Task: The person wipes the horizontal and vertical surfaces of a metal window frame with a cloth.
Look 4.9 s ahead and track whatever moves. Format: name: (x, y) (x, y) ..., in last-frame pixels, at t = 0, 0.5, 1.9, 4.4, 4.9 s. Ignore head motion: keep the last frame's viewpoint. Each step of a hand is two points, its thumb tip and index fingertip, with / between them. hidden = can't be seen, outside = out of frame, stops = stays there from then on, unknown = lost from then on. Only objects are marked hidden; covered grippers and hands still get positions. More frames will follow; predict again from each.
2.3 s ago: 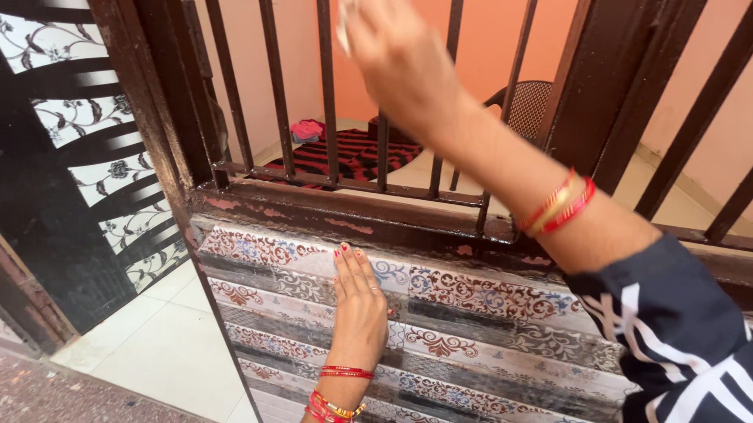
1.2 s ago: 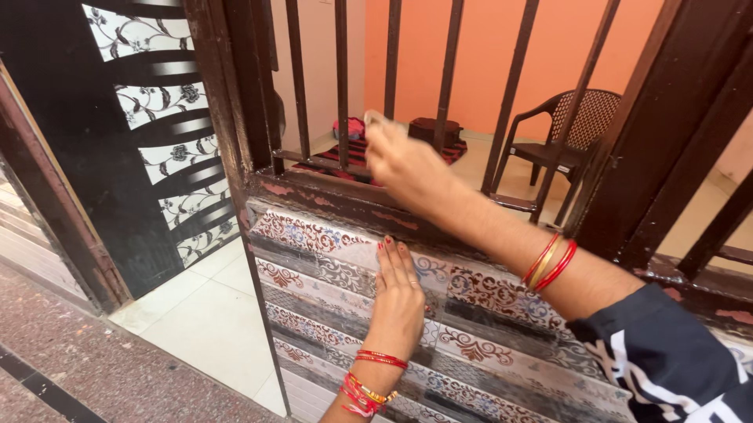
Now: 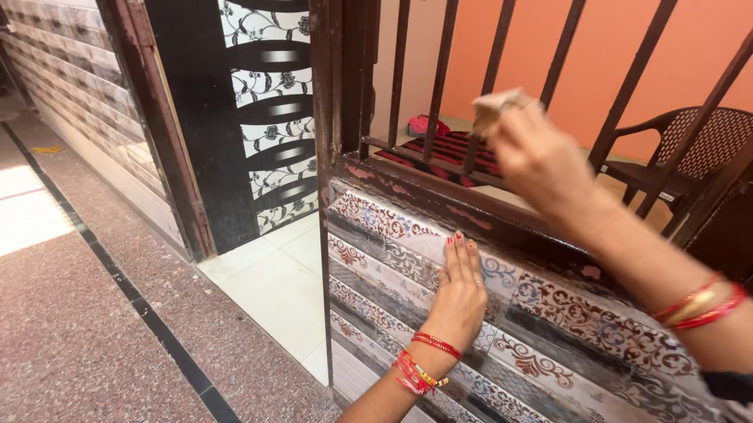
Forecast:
small beige cloth: (497, 109) (634, 18) outside hidden hidden
right hand: (500, 125)/(495, 118) (655, 14)/(651, 17) outside unknown

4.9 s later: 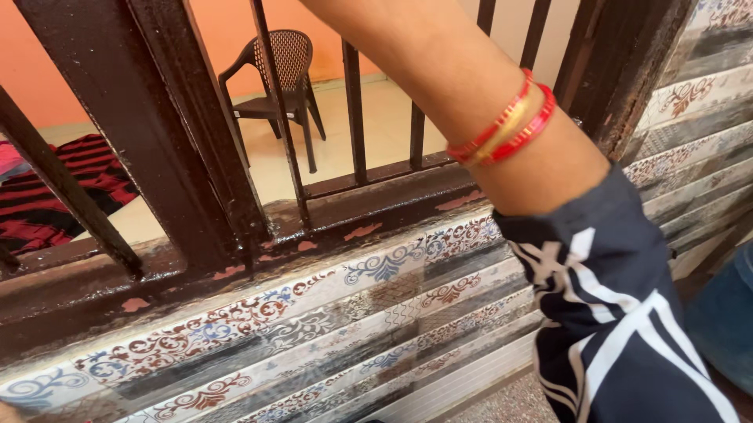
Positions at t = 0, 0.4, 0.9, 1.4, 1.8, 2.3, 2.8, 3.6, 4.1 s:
small beige cloth: hidden hidden (277, 222) (260, 407) (263, 416) outside (248, 413) (181, 403) (60, 384)

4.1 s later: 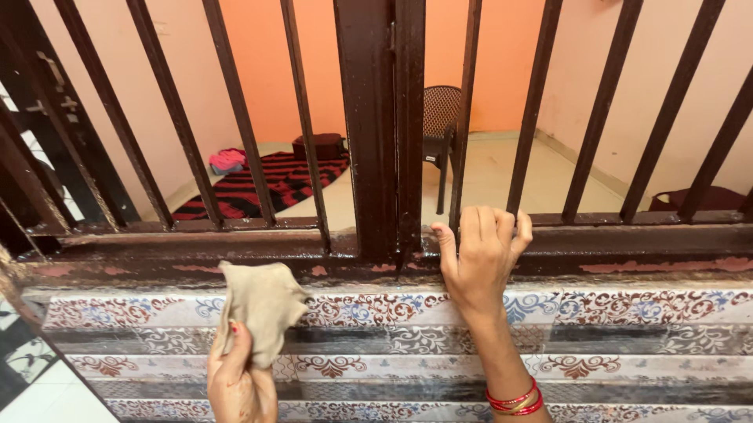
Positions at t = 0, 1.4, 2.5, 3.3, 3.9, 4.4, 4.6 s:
small beige cloth: (261, 305) (310, 136) (233, 272) (236, 356) (251, 255) (261, 261) (249, 259)
left hand: (238, 322)/(234, 295) (313, 134)/(300, 100) (233, 284)/(246, 246) (228, 317)/(214, 322) (255, 271)/(249, 264) (303, 279)/(291, 239) (270, 277)/(274, 242)

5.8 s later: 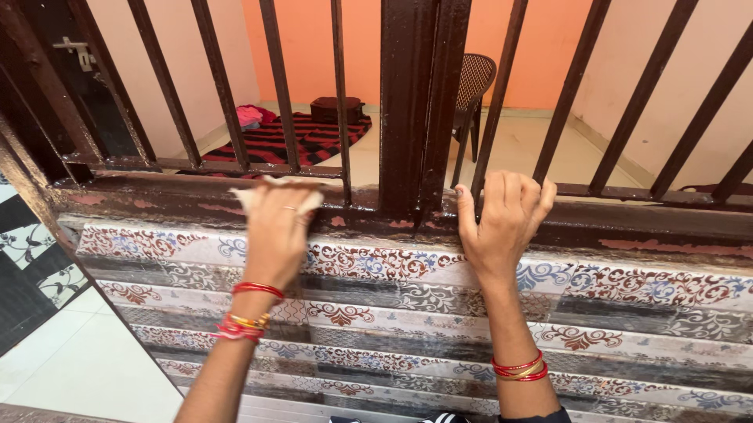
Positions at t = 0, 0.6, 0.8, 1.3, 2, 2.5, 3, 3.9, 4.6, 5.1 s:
small beige cloth: (280, 193) (267, 196) (204, 188) (133, 185) (153, 152) (248, 100) (248, 104) (249, 112) (244, 156) (262, 264)
left hand: (302, 203)/(311, 193) (275, 213)/(287, 188) (208, 199)/(218, 185) (134, 192)/(144, 184) (98, 147)/(108, 159) (247, 101)/(239, 110) outside (250, 134)/(245, 129) (274, 174)/(267, 177) (262, 264)/(264, 259)

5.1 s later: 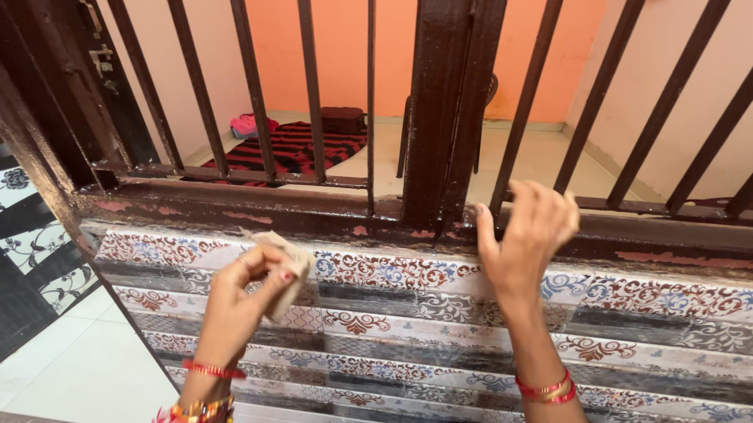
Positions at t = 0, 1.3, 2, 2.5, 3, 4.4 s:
small beige cloth: (285, 270) (318, 177) (306, 209) (298, 232) (282, 6) (228, 141)
left hand: (285, 270)/(287, 265) (286, 271)/(277, 225) (92, 277)/(93, 279) (263, 261)/(255, 234) (280, 284)/(262, 233) (277, 279)/(266, 235)
right hand: (476, 205)/(508, 188) (330, 202)/(322, 189) (238, 422)/(208, 369) (309, 177)/(299, 176) outside (234, 155)/(234, 135)

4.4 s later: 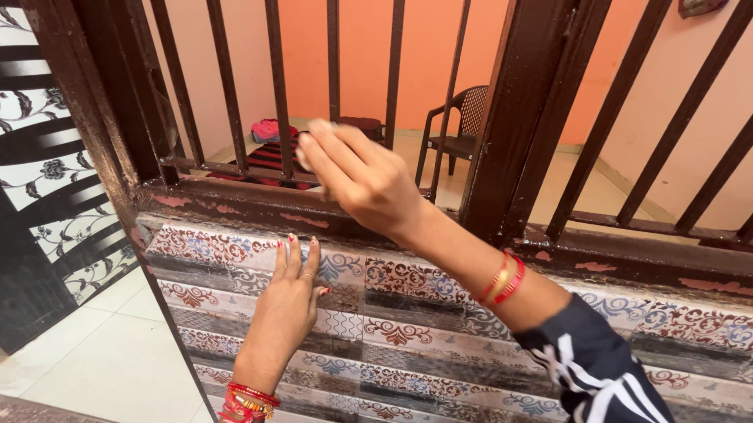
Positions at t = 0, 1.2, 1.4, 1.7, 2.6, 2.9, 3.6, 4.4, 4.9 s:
small beige cloth: (308, 146) (191, 188) (181, 187) (206, 187) (386, 214) (386, 215) (387, 215) (333, 213) (354, 192)
left hand: (322, 287)/(313, 242) (327, 302)/(321, 269) (326, 298)/(315, 260) (327, 305)/(313, 256) (358, 305)/(360, 285) outside (358, 269)/(355, 225) (339, 275)/(329, 216) (342, 274)/(331, 211)
right hand: (312, 160)/(315, 140) (185, 225)/(196, 178) (191, 199)/(185, 179) (223, 201)/(217, 182) (398, 240)/(400, 208) (402, 241)/(405, 208) (401, 242)/(401, 206) (348, 229)/(337, 194) (398, 167)/(346, 169)

